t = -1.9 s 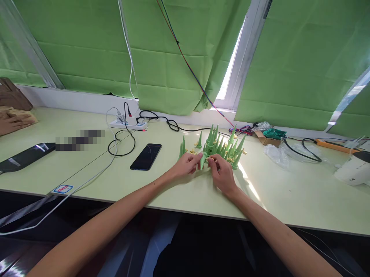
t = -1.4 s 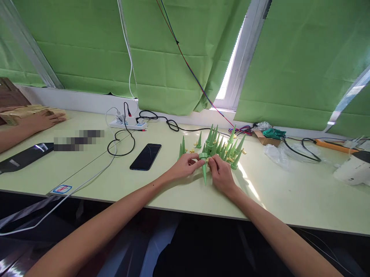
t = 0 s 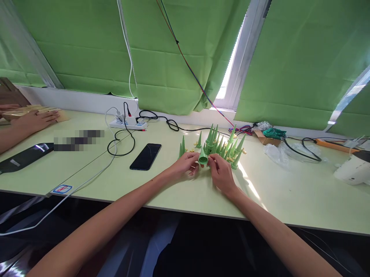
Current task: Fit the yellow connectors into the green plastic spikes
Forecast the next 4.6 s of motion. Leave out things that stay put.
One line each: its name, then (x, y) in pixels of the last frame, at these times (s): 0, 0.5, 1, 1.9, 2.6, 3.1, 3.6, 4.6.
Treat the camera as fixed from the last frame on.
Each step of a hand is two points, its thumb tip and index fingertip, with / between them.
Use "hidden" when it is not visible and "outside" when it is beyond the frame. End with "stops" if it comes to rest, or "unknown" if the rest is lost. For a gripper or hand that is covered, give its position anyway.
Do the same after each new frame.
green plastic spike: (202, 157) (201, 161) (203, 156) (204, 153) (203, 158) (206, 165) (205, 161) (204, 160)
left hand: (204, 155)/(203, 164) (203, 153)/(199, 164) (205, 158)/(201, 165) (202, 152)/(200, 156) (202, 154)/(200, 170) (207, 164)/(204, 168) (208, 166)/(203, 161) (204, 154)/(204, 170)
right hand: (210, 159)/(207, 162) (207, 160)/(206, 166) (208, 160)/(211, 170) (209, 158)/(210, 166) (209, 159)/(209, 167) (211, 157)/(214, 168) stops

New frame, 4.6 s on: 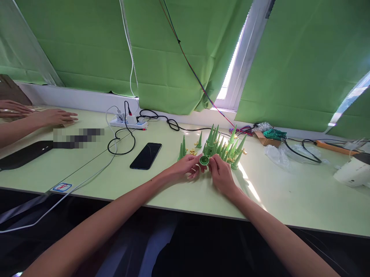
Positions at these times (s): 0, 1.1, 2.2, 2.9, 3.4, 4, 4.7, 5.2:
left hand: (204, 154)/(204, 170) (205, 165)/(205, 166) (205, 156)/(202, 170) (208, 165)/(204, 167) (206, 163)/(207, 163) (206, 158)/(207, 153) stops

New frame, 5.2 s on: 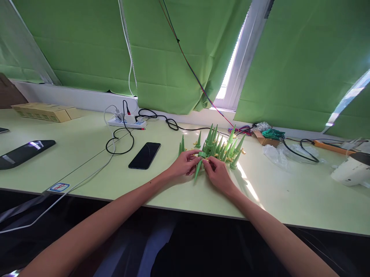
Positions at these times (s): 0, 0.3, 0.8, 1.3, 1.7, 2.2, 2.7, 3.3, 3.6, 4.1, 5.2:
small yellow connector: (205, 158) (205, 159) (205, 158) (206, 157) (208, 157) hidden hidden hidden (208, 156) (205, 160) (203, 166)
left hand: (204, 157)/(205, 154) (204, 157)/(204, 154) (204, 157)/(207, 157) (203, 157)/(207, 155) (206, 166)/(208, 160) (203, 167)/(209, 162) (202, 168)/(208, 165) (203, 166)/(208, 163) (203, 165)/(201, 166) (201, 167)/(196, 167) (191, 162)/(197, 159)
right hand: (203, 161)/(208, 169) (204, 160)/(210, 170) (204, 160)/(211, 170) (206, 159)/(211, 170) (209, 157)/(209, 169) (207, 159)/(210, 171) (207, 160)/(209, 171) (207, 160)/(209, 171) (208, 159)/(209, 169) (204, 164)/(204, 168) (199, 168)/(201, 166)

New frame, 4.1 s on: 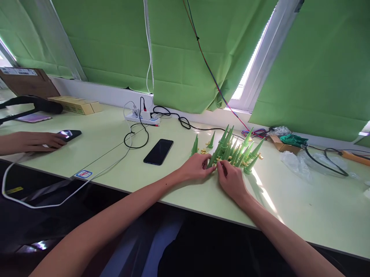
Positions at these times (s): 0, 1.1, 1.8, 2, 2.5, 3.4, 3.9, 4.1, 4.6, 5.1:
small yellow connector: hidden hidden (206, 158) (206, 158) (206, 159) (206, 158) (212, 160) (213, 161) (215, 162) (216, 160)
left hand: (215, 168)/(209, 167) (203, 161)/(209, 158) (204, 161)/(207, 164) (205, 161)/(206, 165) (203, 161)/(206, 164) (206, 153)/(210, 155) (212, 154)/(214, 152) (215, 159)/(217, 157) (214, 157)/(214, 158) (214, 155)/(212, 149)

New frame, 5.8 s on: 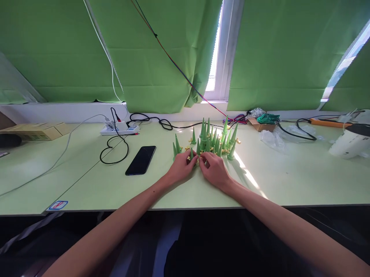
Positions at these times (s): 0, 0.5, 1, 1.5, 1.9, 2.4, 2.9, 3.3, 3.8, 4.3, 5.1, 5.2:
left hand: (199, 156)/(197, 160) (196, 153)/(195, 155) (196, 152)/(195, 154) (195, 151)/(194, 153) (196, 152)/(195, 154) stops

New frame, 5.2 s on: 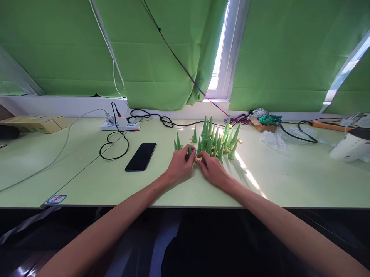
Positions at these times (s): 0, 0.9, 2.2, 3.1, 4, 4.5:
right hand: (198, 162)/(197, 159) (198, 161)/(197, 158) (198, 161)/(199, 164) (199, 162)/(199, 162) (199, 162)/(200, 166) (197, 161)/(201, 168)

